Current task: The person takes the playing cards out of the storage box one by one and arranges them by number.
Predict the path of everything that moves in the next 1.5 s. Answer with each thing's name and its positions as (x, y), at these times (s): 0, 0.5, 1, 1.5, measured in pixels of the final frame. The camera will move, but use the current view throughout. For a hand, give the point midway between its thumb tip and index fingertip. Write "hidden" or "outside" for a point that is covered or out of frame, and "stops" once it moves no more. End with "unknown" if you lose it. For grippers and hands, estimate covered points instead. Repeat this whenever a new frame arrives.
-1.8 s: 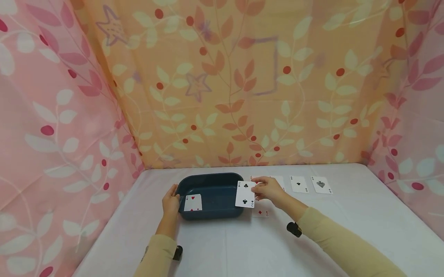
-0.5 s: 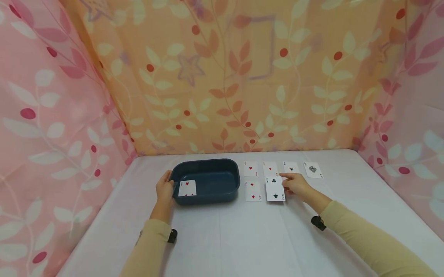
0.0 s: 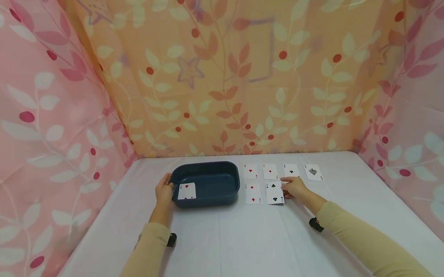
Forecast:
right hand: (282, 185) (285, 185) (266, 173) (240, 171)

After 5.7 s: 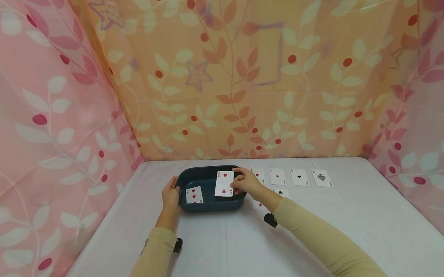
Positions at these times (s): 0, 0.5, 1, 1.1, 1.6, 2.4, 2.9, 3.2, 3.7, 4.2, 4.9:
two of hearts playing card: (224, 184) (234, 185) (243, 185) (245, 185) (255, 186) (268, 188) (278, 190) (286, 191) (294, 194) (302, 196) (308, 201)
right hand: (230, 178) (240, 179) (250, 179) (251, 179) (262, 180) (275, 182) (286, 184) (294, 186) (302, 190) (311, 195) (318, 199)

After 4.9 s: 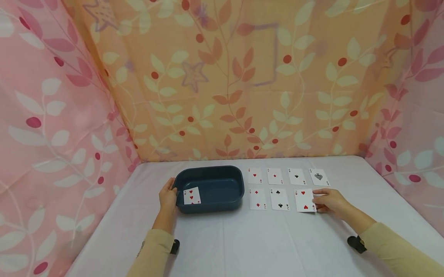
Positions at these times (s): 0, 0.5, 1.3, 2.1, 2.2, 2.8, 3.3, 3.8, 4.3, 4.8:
right hand: (315, 198) (319, 198) (313, 200) (281, 183) (274, 181) (241, 179) (220, 182) (199, 190) (194, 194) (196, 199)

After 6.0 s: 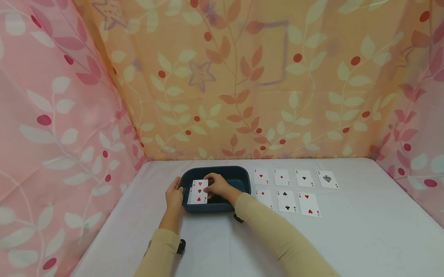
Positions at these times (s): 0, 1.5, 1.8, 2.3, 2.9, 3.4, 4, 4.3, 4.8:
three of hearts playing card: (200, 191) (233, 187) (240, 188) (248, 189) (257, 195) (265, 203) (268, 214) (269, 219) (269, 226)
right hand: (202, 186) (237, 180) (246, 181) (254, 182) (263, 188) (270, 196) (272, 206) (272, 211) (272, 217)

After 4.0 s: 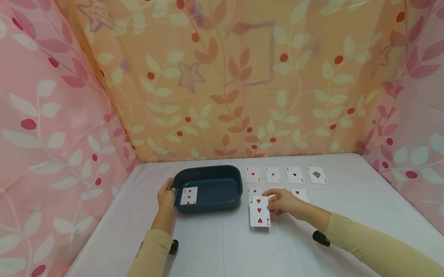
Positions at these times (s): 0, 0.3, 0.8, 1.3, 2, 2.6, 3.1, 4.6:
three of hearts playing card: (259, 211) (260, 216) (260, 222) (260, 227) (255, 226) stops
right hand: (264, 203) (264, 208) (264, 214) (265, 219) (260, 204) (234, 188) (215, 184) (191, 197)

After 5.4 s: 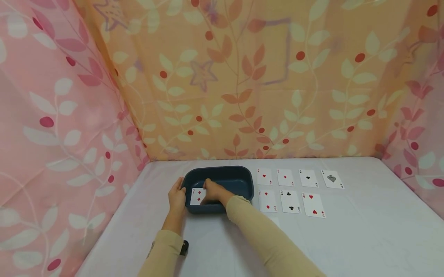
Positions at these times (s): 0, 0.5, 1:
three of diamonds playing card: (198, 197) (202, 191) (213, 185)
right hand: (200, 198) (205, 185) (215, 178)

